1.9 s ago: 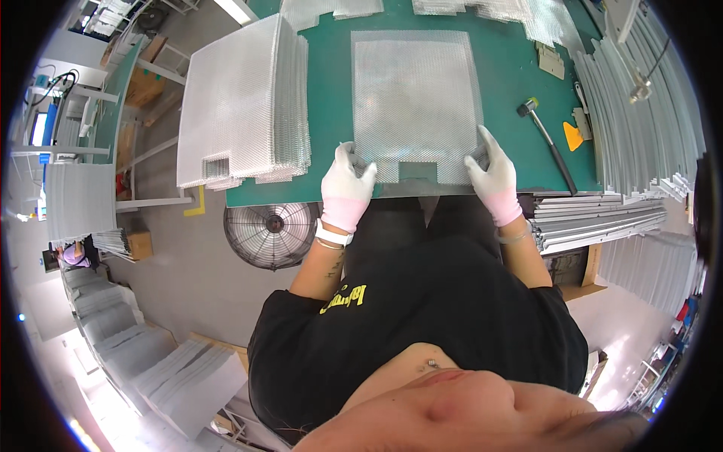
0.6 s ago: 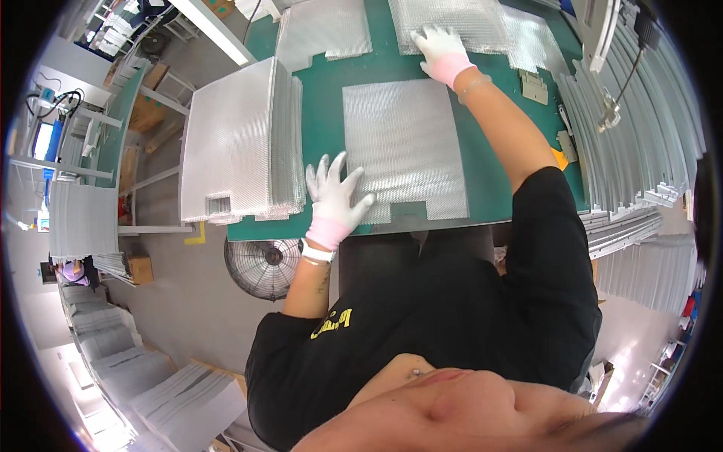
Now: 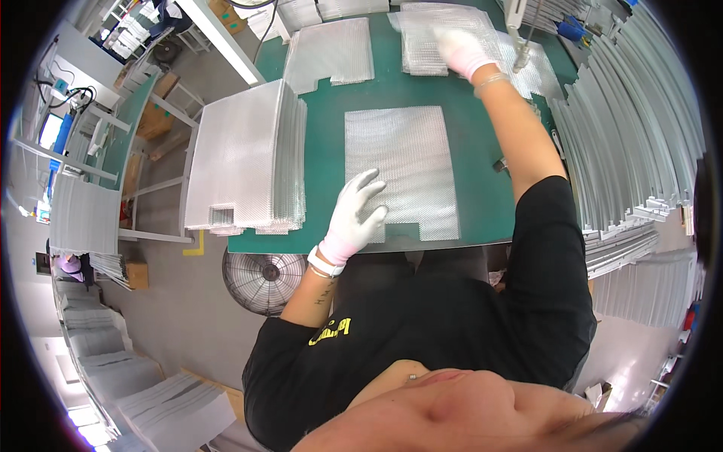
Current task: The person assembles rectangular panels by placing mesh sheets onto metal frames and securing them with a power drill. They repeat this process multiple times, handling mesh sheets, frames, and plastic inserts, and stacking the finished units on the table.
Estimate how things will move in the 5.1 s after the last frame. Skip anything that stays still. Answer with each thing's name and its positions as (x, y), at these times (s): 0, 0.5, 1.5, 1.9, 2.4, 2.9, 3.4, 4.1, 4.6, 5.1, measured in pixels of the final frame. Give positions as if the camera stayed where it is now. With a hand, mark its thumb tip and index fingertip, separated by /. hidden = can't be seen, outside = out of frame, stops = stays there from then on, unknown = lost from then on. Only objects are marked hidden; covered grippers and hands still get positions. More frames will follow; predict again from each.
notched silver mesh sheet: (438, 32) (405, 105) (400, 173) stops
fine notched mesh sheet: (330, 52) (330, 52) (330, 52) (330, 52) (330, 52) (318, 42) (345, 43) (341, 60) (342, 60) (337, 37)
left hand: (384, 208)/(382, 183) (366, 132)/(380, 113) (369, 204)/(353, 174) (369, 206)/(353, 176) (380, 212)/(369, 183) (388, 223)/(370, 184) (383, 216)/(367, 177) unknown
right hand: (446, 37)/(436, 27) (416, 175)/(402, 144) (441, 209)/(456, 179) (441, 211)/(454, 184) (391, 102)/(392, 96) (351, 40)/(351, 23) (396, 26)/(394, 2) (383, 77)/(390, 73) (363, 81)/(382, 65) (364, 37)/(370, 15)

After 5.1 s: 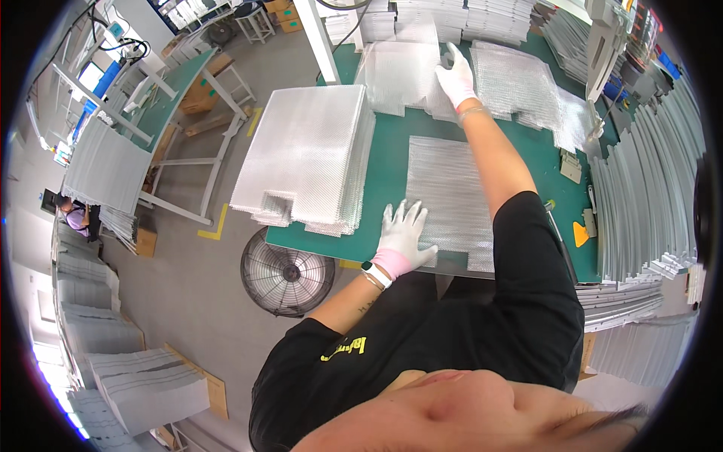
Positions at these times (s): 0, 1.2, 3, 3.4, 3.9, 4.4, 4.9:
fine notched mesh sheet: (416, 59) (457, 196) (451, 200) (451, 200) (451, 200) hidden hidden
coarse notched mesh sheet: (574, 120) (574, 120) (561, 112) (571, 117) (422, 146) (453, 197) (453, 201)
right hand: (439, 64)/(447, 45) (493, 240)/(507, 213) (565, 122)/(578, 123) (577, 112)/(603, 109) (475, 242)/(510, 199) (486, 242)/(509, 206) (482, 247)/(497, 224)

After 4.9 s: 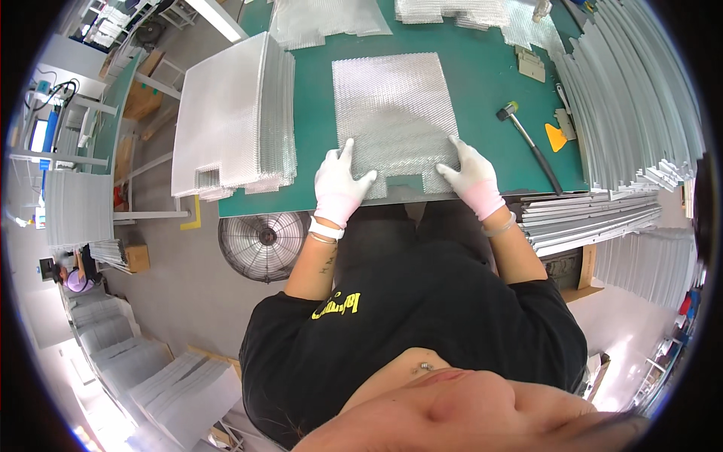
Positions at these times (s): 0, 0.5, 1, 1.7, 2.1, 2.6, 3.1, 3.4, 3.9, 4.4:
coarse notched mesh sheet: (394, 122) (396, 132) (397, 140) (396, 140) (395, 139) (395, 139) (391, 139) (392, 140) (403, 152) (403, 162)
gray-green plastic latch insert: (531, 66) (525, 60) (426, 231) (413, 216) (413, 215) (410, 211) (409, 216) (409, 213) (442, 218) (447, 227)
left hand: (372, 175)/(348, 140) (370, 190)/(364, 151) (381, 216)/(394, 217) (386, 207)/(393, 209) (388, 208)/(392, 208) (399, 211)/(407, 215) (397, 212)/(406, 216) (402, 226)/(413, 226) (436, 191)/(450, 163) (449, 208)/(458, 176)
right hand: (440, 166)/(452, 136) (526, 71)/(527, 51) (435, 226)/(430, 215) (420, 213)/(408, 210) (420, 212)/(408, 210) (420, 207)/(416, 206) (434, 200)/(432, 205) (431, 205)/(424, 209) (452, 211)/(438, 207) (458, 208)/(452, 205)

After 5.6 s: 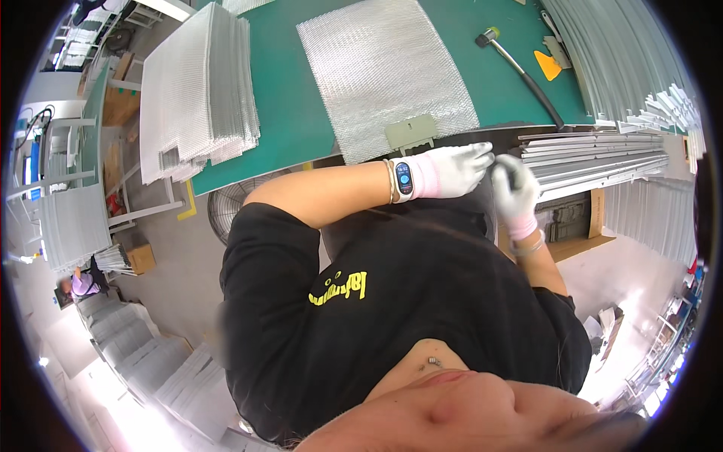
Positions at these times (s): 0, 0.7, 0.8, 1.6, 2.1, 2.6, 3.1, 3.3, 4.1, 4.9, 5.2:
coarse notched mesh sheet: (384, 73) (384, 73) (384, 73) (384, 73) (386, 83) (380, 34) (381, 32) (378, 32) (361, 42) outside outside
gray-green plastic latch insert: (411, 132) (411, 132) (411, 132) (411, 132) (384, 147) (379, 83) (381, 83) (379, 78) (377, 89) (371, 162) (366, 11)
bendable aluminum frame strip: hidden (581, 168) (535, 173) (504, 204) (483, 188) (472, 188) (473, 185) (471, 182) (474, 168) (439, 257) (378, 172)
left hand: (465, 180)/(477, 167) (492, 197)/(499, 186) (493, 178)/(504, 163) (335, 184)/(357, 175) (438, 142)/(449, 133) (444, 74)/(445, 65) (445, 73)/(448, 66) (445, 72)/(445, 64) (299, 103)/(311, 82) (250, 210)/(226, 190) (217, 90)/(198, 64)
right hand: (499, 169)/(501, 157) (460, 191)/(461, 189) (416, 214)/(422, 213) (561, 38)/(537, 35) (476, 125)/(469, 112) (475, 144)/(465, 112) (473, 146)/(465, 114) (468, 147)/(464, 115) (446, 79)/(436, 73) (486, 104)/(487, 88) outside/(520, 25)

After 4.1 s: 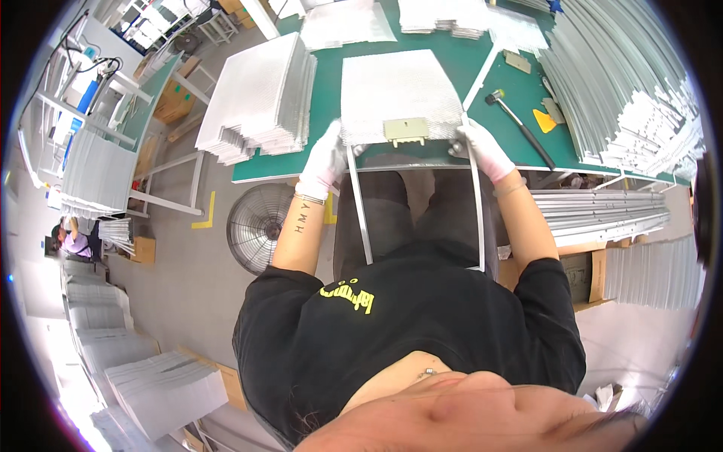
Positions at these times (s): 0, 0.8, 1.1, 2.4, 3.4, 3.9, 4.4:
coarse notched mesh sheet: (399, 94) (365, 32) outside outside (388, 28) (390, 16) (395, 30)
gray-green plastic latch insert: (406, 130) (395, 148) (406, 54) (401, 66) (404, 96) (402, 83) (407, 116)
bendable aluminum frame strip: (477, 203) (438, 230) (398, 157) (399, 139) (398, 136) (396, 127) (401, 139)
left hand: (345, 125)/(356, 116) (296, 166)/(281, 149) (307, 73)/(299, 56) (310, 56)/(304, 44) (325, 91)/(321, 86) (305, 55)/(296, 48) (339, 97)/(333, 87)
right hand: (459, 128)/(452, 124) (475, 115)/(477, 106) (485, 46)/(500, 66) (491, 53)/(493, 33) (480, 80)/(477, 60) (486, 42)/(492, 23) (471, 89)/(475, 67)

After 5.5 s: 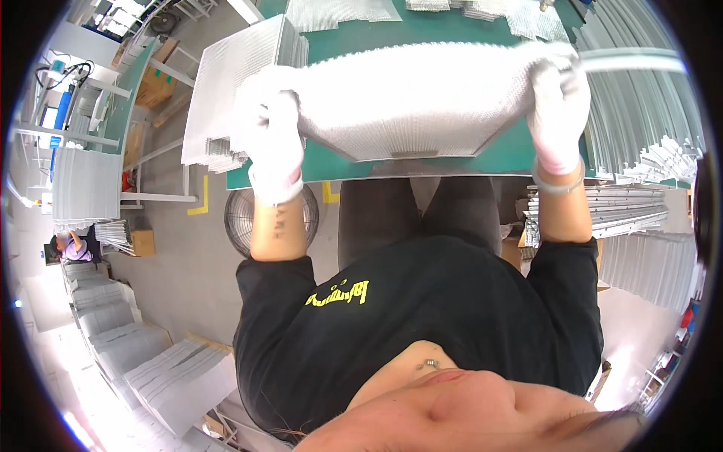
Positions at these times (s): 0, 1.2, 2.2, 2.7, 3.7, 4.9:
coarse notched mesh sheet: (412, 102) (427, 253) (440, 159) (430, 242) (424, 101) (399, 101)
gray-green plastic latch insert: (415, 154) hidden hidden (415, 158) (416, 140) (399, 158)
bendable aluminum frame strip: (416, 158) (428, 242) (436, 137) (430, 234) (424, 119) (395, 96)
left hand: (292, 100)/(295, 81) (448, 174)/(462, 162) (349, 216)/(336, 195) (376, 201)/(390, 175) (299, 106)/(297, 104) (322, 65)/(250, 46)
right hand: (541, 68)/(536, 57) (522, 293)/(541, 276) (572, 156)/(547, 141) (533, 295)/(529, 265) (540, 76)/(604, 44) (463, 62)/(426, 34)

